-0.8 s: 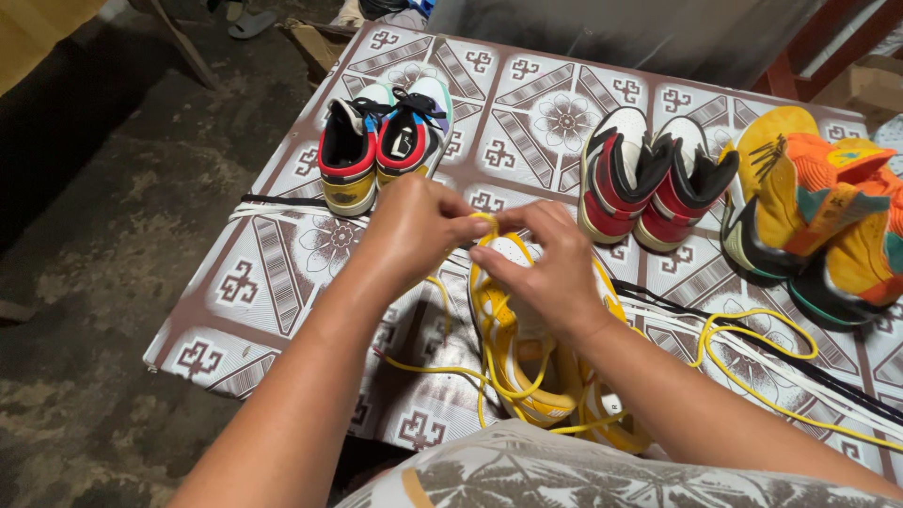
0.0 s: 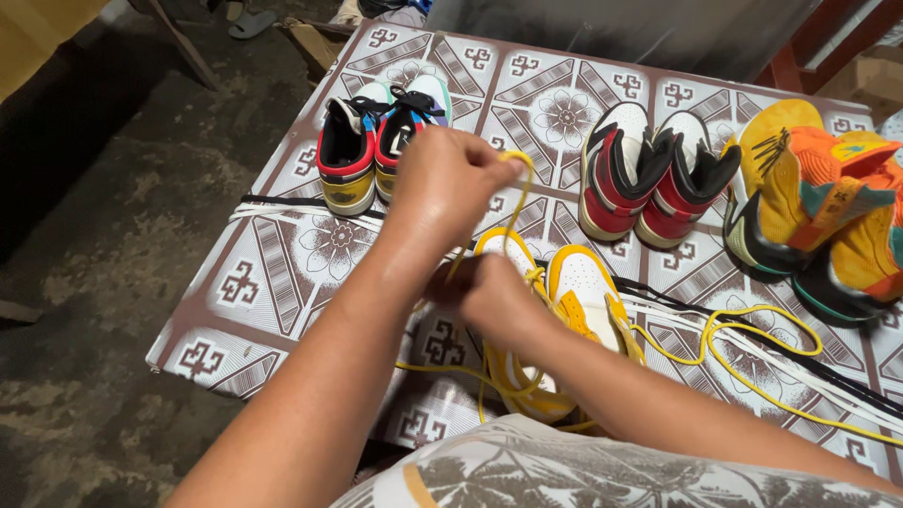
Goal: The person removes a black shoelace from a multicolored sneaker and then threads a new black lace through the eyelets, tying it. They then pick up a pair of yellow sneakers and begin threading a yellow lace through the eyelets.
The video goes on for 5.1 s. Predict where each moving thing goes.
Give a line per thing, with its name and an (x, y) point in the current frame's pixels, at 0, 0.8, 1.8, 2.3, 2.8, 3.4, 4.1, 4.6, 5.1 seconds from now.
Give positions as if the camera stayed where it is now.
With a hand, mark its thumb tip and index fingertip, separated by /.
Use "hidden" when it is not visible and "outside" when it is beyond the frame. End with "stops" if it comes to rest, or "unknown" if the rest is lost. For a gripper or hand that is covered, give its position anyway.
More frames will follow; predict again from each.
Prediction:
yellow shoelace: (514, 212) (479, 297) (464, 252) (446, 251) (430, 253) (433, 252) (433, 250) (432, 248) (441, 247)
left hand: (513, 164)/(492, 169) (461, 246)/(472, 227) (489, 279)/(489, 270) (459, 270)/(455, 280) (472, 290)/(464, 297) (474, 284)/(467, 284) (480, 277)/(472, 280) (481, 280)/(473, 281) (485, 284)/(472, 279)
right hand: (429, 307)/(437, 304) (505, 279)/(527, 268) (510, 289)/(517, 280) (503, 272)/(509, 270) (495, 299)/(501, 290) (496, 302)/(497, 285) (498, 298)/(496, 282) (495, 288)/(492, 281) (492, 285)/(499, 288)

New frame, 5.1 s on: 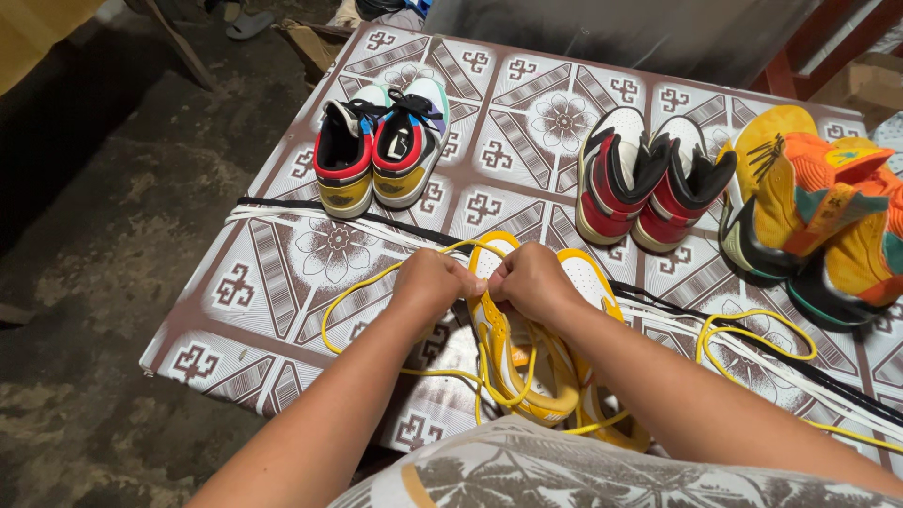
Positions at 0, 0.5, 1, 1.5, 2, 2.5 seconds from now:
yellow shoelace: (440, 253) (431, 261) (434, 262) (440, 261) (443, 257) (507, 277)
left hand: (484, 289)/(471, 285) (492, 274)/(481, 267) (500, 276)/(478, 268) (503, 272)/(494, 261) (489, 261)/(487, 264) (482, 266)/(484, 265)
right hand: (492, 291)/(498, 294) (505, 287)/(504, 281) (502, 269)/(507, 274) (504, 269)/(508, 263) (504, 270)/(511, 264) (665, 333)/(664, 326)

